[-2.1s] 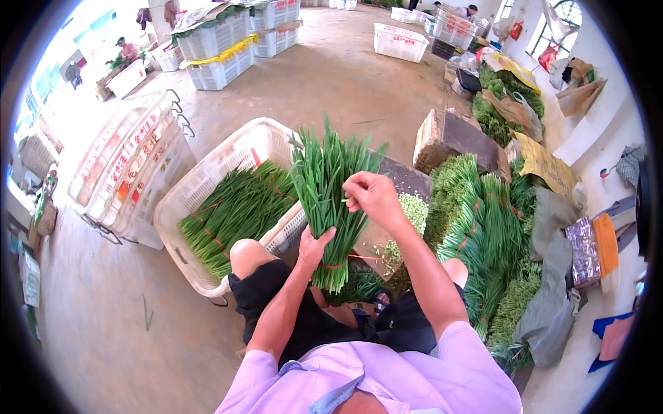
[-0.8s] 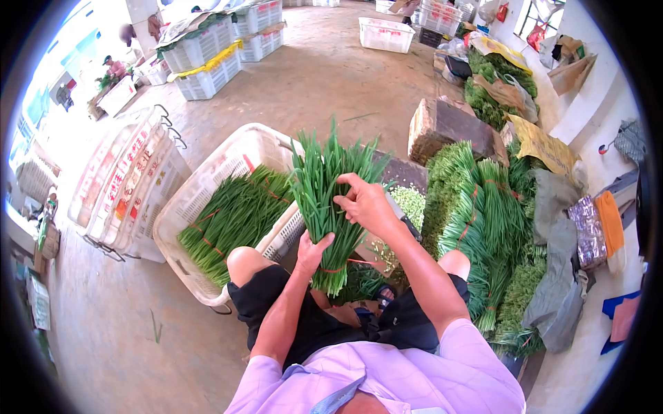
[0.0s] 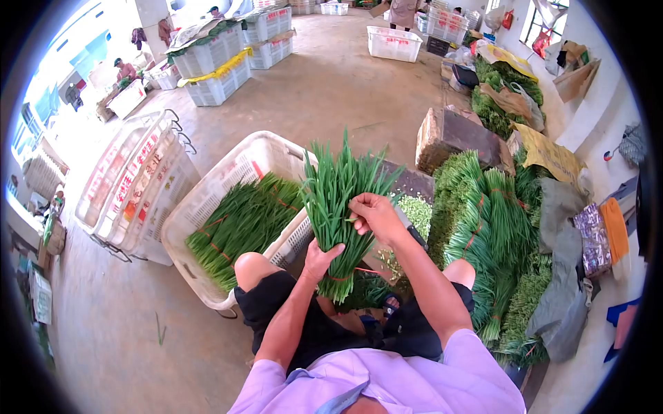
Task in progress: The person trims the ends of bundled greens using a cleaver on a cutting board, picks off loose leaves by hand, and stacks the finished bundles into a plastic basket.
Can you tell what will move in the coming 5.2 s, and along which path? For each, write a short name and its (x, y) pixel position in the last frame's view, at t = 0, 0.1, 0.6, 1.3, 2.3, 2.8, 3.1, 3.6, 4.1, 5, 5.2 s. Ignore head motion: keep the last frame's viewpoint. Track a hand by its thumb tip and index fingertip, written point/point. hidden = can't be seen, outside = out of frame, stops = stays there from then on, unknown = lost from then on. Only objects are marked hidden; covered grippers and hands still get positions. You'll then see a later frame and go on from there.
bundle of green chives tied with red string: (338, 215) (340, 218) (344, 216) (343, 218) (345, 222) (351, 224) (352, 226) (355, 227) (355, 228) stops
left hand: (343, 247)/(338, 235) (348, 251)/(342, 236) (348, 250)/(342, 237) (347, 251)/(342, 238) (350, 253)/(344, 238) (351, 254)/(344, 239) stops
right hand: (351, 204)/(350, 208) (351, 203)/(349, 209) (337, 219)/(336, 214) (358, 174)/(359, 178) (347, 202)/(352, 202) (385, 153)/(385, 152) (374, 160)/(373, 163) (371, 158)/(375, 165) (359, 154)/(364, 165) (354, 163)/(355, 165) (357, 149)/(356, 156)

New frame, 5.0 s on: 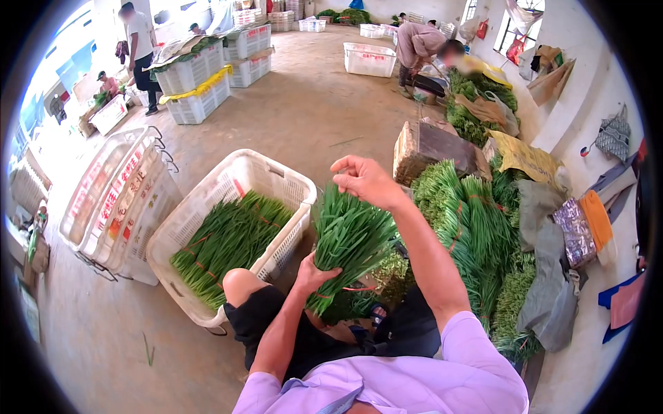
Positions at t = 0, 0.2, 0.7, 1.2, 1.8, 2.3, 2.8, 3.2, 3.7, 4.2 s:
bundle of green chives tied with red string: (344, 243) (341, 243) (344, 248) (324, 237) (319, 236) (316, 236) (308, 244) (297, 238) (305, 237) (316, 235)
left hand: (339, 270)/(334, 255) (337, 271)/(332, 254) (338, 269)/(329, 251) (328, 261)/(323, 247) (323, 258)/(320, 245) (308, 248)/(312, 239) (280, 244)/(297, 234) (302, 245)/(300, 241) (295, 244)/(300, 240) (330, 262)/(303, 236)
right hand: (337, 176)/(337, 178) (339, 163)/(339, 169) (335, 190)/(334, 187) (365, 217)/(361, 219) (324, 200)/(324, 194) (366, 214)/(365, 221) (323, 243)/(324, 243) (305, 262)/(317, 239) (316, 244)/(322, 233) (325, 239)/(331, 223)

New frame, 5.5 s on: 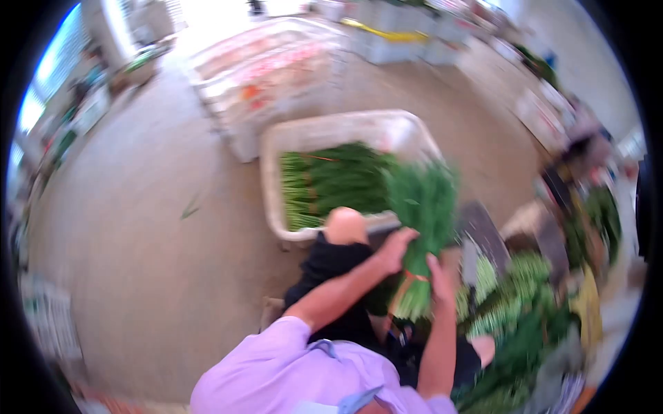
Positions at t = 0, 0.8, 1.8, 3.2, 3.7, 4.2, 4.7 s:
bundle of green chives tied with red string: (423, 230) (436, 235) stops
left hand: (415, 230)/(424, 232) (423, 243)/(429, 238) stops
right hand: (428, 257)/(429, 249) (435, 258)/(440, 251) (435, 260)/(456, 252) (439, 251)/(438, 244) (430, 258)/(436, 249) (428, 259)/(433, 254) (438, 247)/(437, 244)

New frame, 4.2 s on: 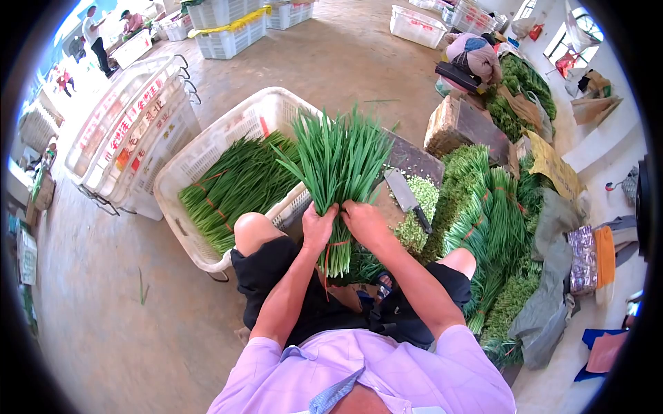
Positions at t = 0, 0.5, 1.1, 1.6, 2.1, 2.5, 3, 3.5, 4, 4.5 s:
bundle of green chives tied with red string: (335, 186) (338, 189) (344, 187) (341, 190) (343, 192) (344, 188) (347, 187) (352, 191) (352, 190) (357, 194)
right hand: (345, 215)/(348, 208) (342, 201)/(341, 199) (347, 192)/(348, 187) (353, 232)/(346, 225) (364, 173)/(363, 174) (391, 160)/(390, 163) (431, 167)/(430, 167) (421, 162)/(421, 158) (417, 161)/(416, 170) (461, 136)/(457, 132)

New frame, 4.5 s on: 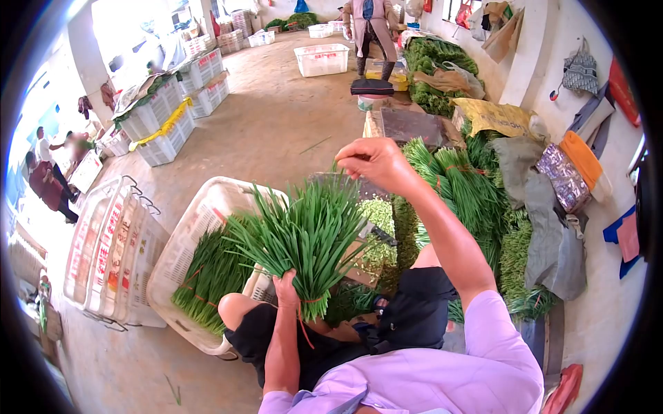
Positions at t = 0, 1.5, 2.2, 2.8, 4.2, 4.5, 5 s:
bundle of green chives tied with red string: (308, 243) (310, 251) (314, 253) (291, 251) (282, 254) (281, 255) (276, 256)
left hand: (291, 270)/(291, 263) (299, 272)/(299, 263) (302, 271)/(306, 265) (281, 264)/(289, 254) (276, 264)/(276, 257) (274, 264)/(274, 257) (268, 264)/(269, 257)
right hand: (345, 158)/(343, 156) (297, 195)/(303, 193) (290, 184)/(293, 187) (339, 287)/(334, 273) (317, 260)/(320, 250) (313, 263)/(315, 256) (326, 256)/(323, 258)

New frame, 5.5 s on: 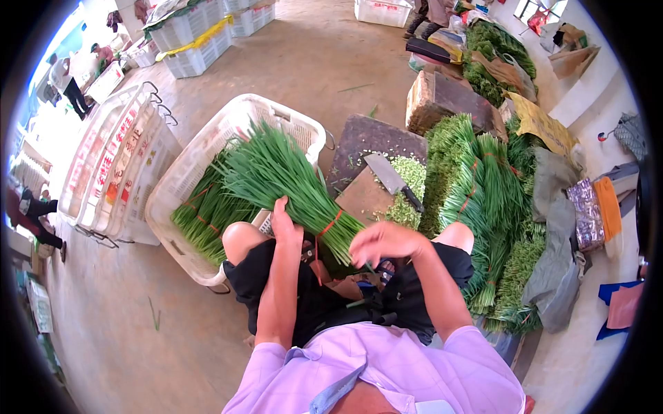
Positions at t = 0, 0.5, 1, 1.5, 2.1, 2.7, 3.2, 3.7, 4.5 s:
bundle of green chives tied with red string: (293, 191) (319, 191) (324, 187) (322, 188) (320, 185) (318, 181) (321, 184) stops
left hand: (284, 197)/(287, 189) (297, 197)/(298, 186) (299, 211)/(296, 185) (329, 205)/(307, 185) (328, 206)/(298, 185) (329, 208)/(302, 186) (330, 209)/(304, 188) stops
right hand: (360, 255)/(353, 253) (338, 189)/(336, 182) (339, 190)/(344, 184) (331, 201)/(337, 189) (335, 189)/(334, 185) (338, 190)/(341, 184) (333, 176)/(331, 177) (351, 139)/(350, 144) (337, 141)/(339, 136)

